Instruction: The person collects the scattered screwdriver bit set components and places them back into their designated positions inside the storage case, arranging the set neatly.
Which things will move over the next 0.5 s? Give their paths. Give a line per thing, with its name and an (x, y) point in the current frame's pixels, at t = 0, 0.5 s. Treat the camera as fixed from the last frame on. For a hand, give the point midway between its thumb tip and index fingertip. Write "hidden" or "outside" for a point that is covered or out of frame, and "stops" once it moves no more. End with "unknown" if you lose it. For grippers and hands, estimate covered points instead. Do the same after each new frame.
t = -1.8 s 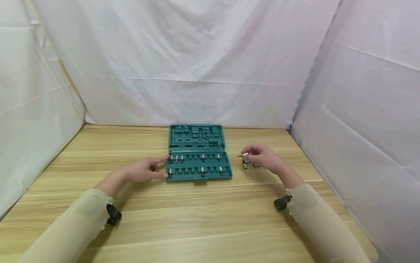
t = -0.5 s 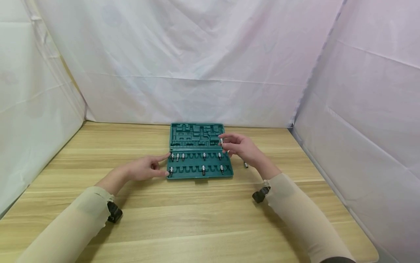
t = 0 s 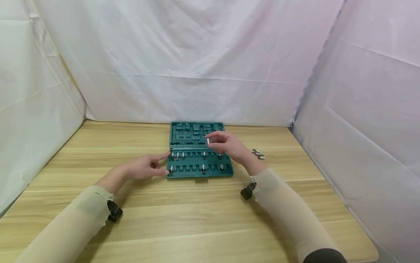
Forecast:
silver screwdriver bit socket: (208, 142) (197, 143)
right hand: (207, 141) (196, 142)

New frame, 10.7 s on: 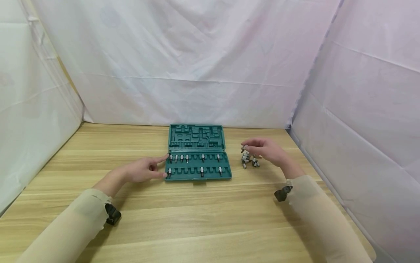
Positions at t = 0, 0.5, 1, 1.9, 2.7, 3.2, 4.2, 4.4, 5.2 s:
silver screwdriver bit socket: (244, 148) (229, 148) (210, 151) (194, 156) stops
right hand: (245, 147) (230, 146) (210, 149) (193, 155) (191, 157) stops

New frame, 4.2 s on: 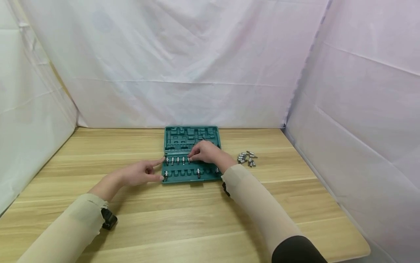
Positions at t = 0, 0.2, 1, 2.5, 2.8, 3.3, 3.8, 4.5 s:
right hand: (189, 160) (189, 160) (189, 160) (211, 146) (227, 149) (247, 151) (258, 155) (257, 157)

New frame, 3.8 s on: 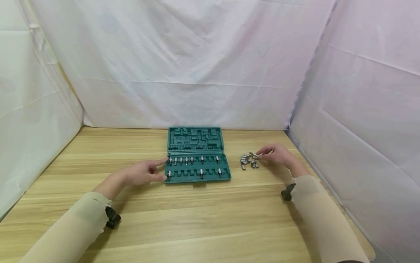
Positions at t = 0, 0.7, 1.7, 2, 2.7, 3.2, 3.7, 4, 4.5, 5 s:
silver screwdriver bit socket: (255, 157) (256, 157) (253, 153) (247, 150) (227, 150) (212, 150) (202, 154) (198, 156) stops
right hand: (261, 156) (260, 159) (256, 153) (247, 150) (226, 152) (213, 151) (201, 154) (198, 156) stops

